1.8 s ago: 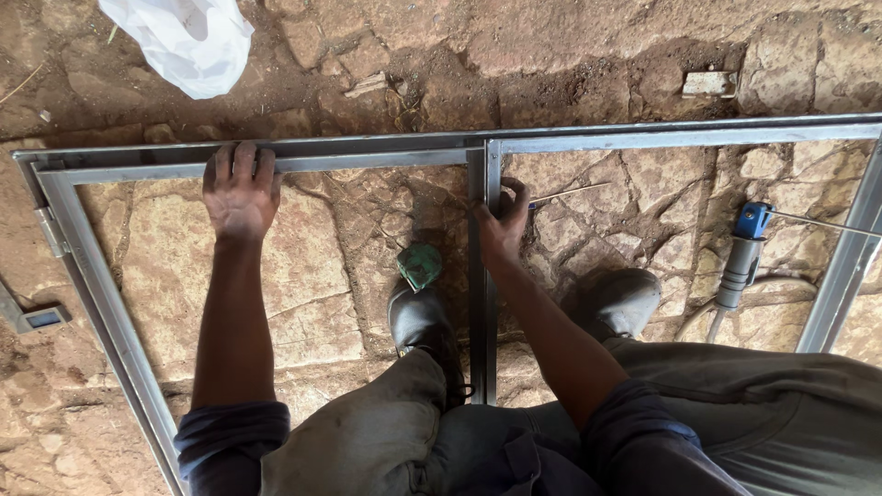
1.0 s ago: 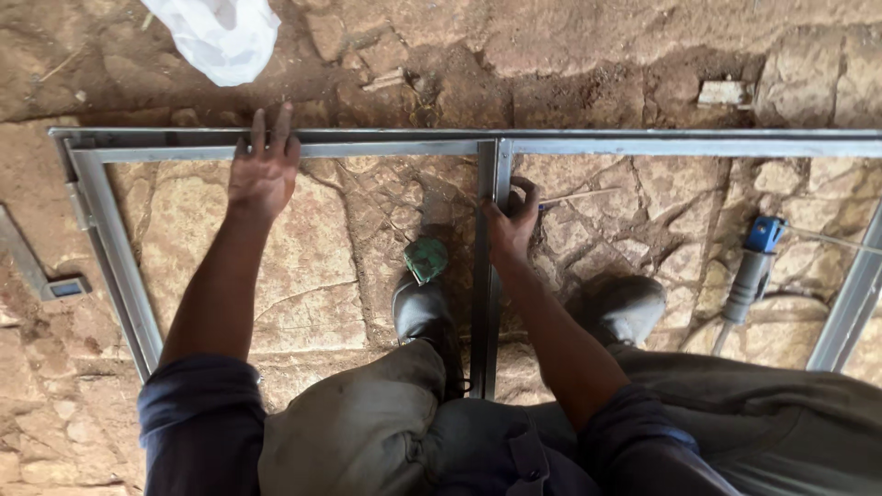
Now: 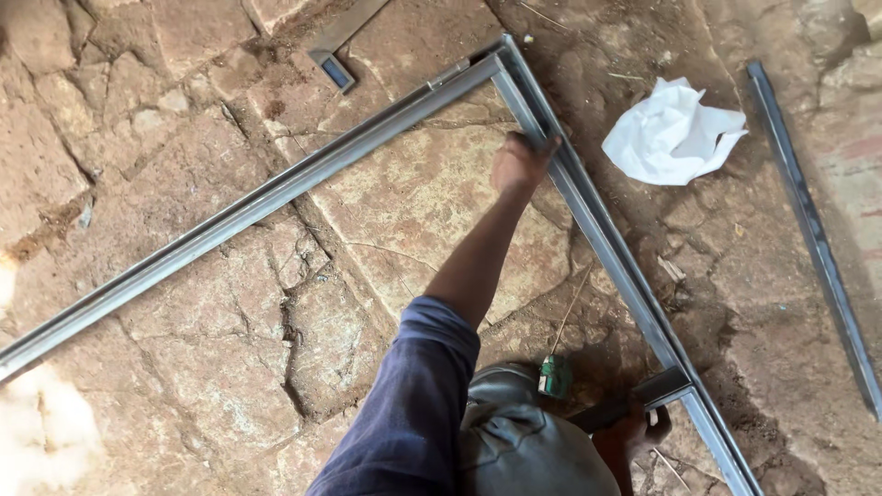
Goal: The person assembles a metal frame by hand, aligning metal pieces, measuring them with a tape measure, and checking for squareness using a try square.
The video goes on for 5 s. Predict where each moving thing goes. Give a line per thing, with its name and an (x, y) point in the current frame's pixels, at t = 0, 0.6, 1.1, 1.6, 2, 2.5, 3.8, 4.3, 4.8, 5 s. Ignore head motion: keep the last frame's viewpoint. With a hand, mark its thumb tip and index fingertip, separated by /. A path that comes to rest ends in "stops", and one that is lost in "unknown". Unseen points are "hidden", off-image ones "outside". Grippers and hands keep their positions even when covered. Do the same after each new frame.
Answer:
grey steel angle bar: (576, 207) (581, 205) (581, 206) (603, 132) (750, 170) (806, 259) hidden hidden hidden hidden
dark steel bar: (816, 237) (816, 237) (816, 237) (816, 237) (816, 237) (795, 235) hidden hidden hidden hidden
left hand: (558, 138)/(524, 147) (563, 135)/(531, 133) (558, 135)/(523, 127) (643, 114)/(597, 72) (795, 154)/(788, 146) (764, 239)/(746, 210) (792, 222)/(753, 190) (810, 223)/(779, 189) (798, 218)/(767, 185) (843, 225)/(814, 187)
right hand: (633, 396)/(664, 400) (633, 397)/(665, 401) (637, 398)/(662, 404) (618, 310)/(659, 283) (772, 301)/(776, 295) (807, 314)/(847, 297) outside outside outside outside

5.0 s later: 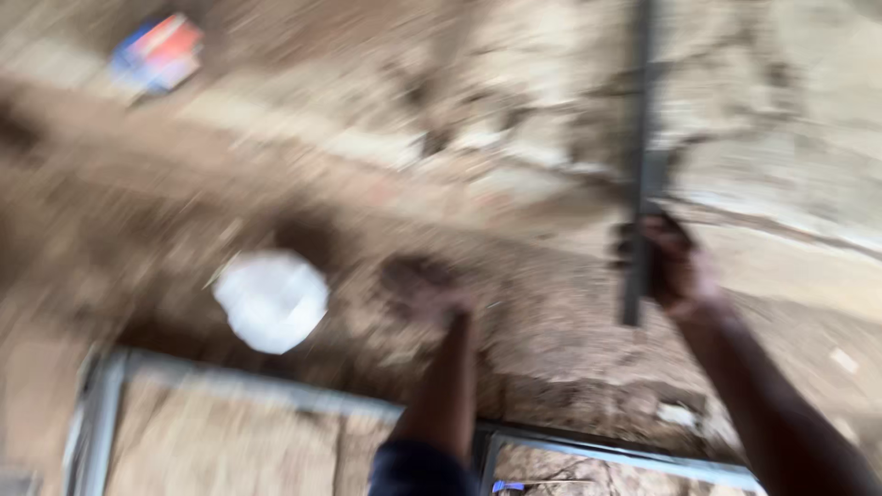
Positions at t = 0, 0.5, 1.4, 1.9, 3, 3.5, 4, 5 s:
notched grey steel angle bar: (644, 138) outside (608, 381) (420, 459) (298, 386) (290, 400) (282, 416) (294, 458)
left hand: (424, 242)/(373, 248) (776, 389)/(698, 313) (524, 429)/(514, 406) (394, 456)/(391, 430) (276, 382)/(274, 357) (258, 390)/(247, 369) (311, 426)/(296, 393) (291, 455)/(284, 430)
right hand: (680, 237)/(658, 217) outside outside/(456, 495) (455, 487)/(459, 462) (425, 410)/(427, 385) (419, 432)/(396, 399) (409, 434)/(391, 411) outside/(385, 464)

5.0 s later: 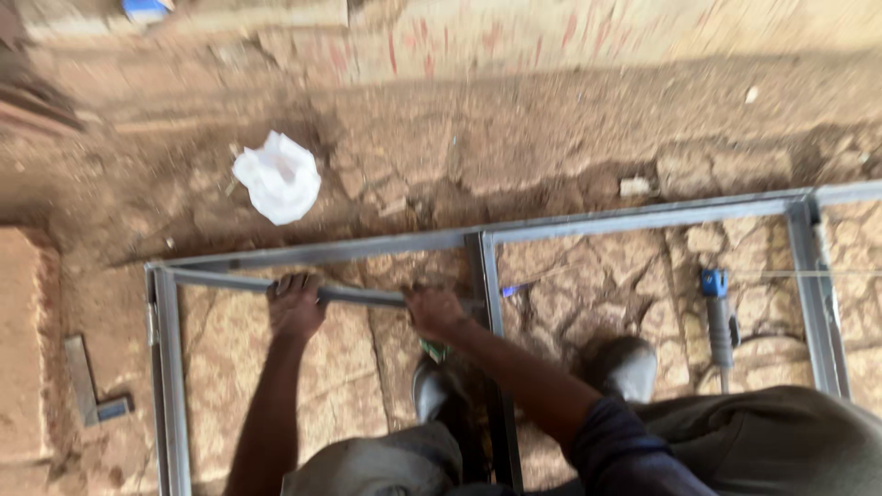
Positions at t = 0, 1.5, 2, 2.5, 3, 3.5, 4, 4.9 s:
notched grey steel angle bar: (331, 292) (397, 213) (403, 227) (396, 230) (392, 232) (395, 229) (403, 199) (443, 227)
left hand: (329, 298)/(319, 278) (399, 230)/(384, 212) (394, 249)/(383, 228) (385, 253)/(376, 232) (382, 250)/(376, 228) (383, 249)/(375, 228) (390, 208)/(397, 183) (438, 244)/(421, 228)
right hand: (412, 319)/(408, 287) (516, 221)/(511, 197) (510, 238)/(502, 214) (502, 248)/(495, 222) (500, 250)/(494, 222) (499, 248)/(493, 221) (540, 194)/(521, 167) (563, 210)/(546, 192)

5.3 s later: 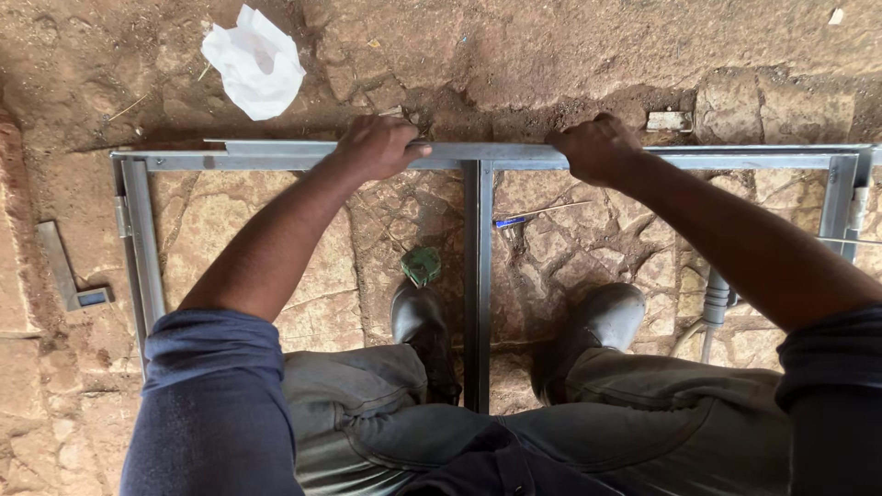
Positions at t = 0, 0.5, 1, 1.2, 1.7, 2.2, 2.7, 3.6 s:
notched grey steel angle bar: (434, 150) (431, 151) (415, 148) (415, 146) (415, 144) (415, 141) (398, 217) (435, 291)
blue and grey welding electrode holder: (717, 292) (717, 292) (717, 292) (717, 292) (717, 292) (717, 292) (750, 233) (731, 293)
left hand: (429, 153)/(404, 150) (421, 153)/(393, 150) (392, 166)/(387, 142) (385, 158)/(386, 140) (381, 153)/(385, 137) (374, 149)/(382, 130) (389, 230)/(382, 208) (417, 307)/(432, 270)
right hand: (576, 152)/(554, 143) (566, 155)/(543, 141) (561, 160)/(532, 148) (562, 157)/(531, 145) (560, 155)/(531, 143) (565, 146)/(536, 135) (702, 230)/(706, 226) (701, 316)/(729, 305)

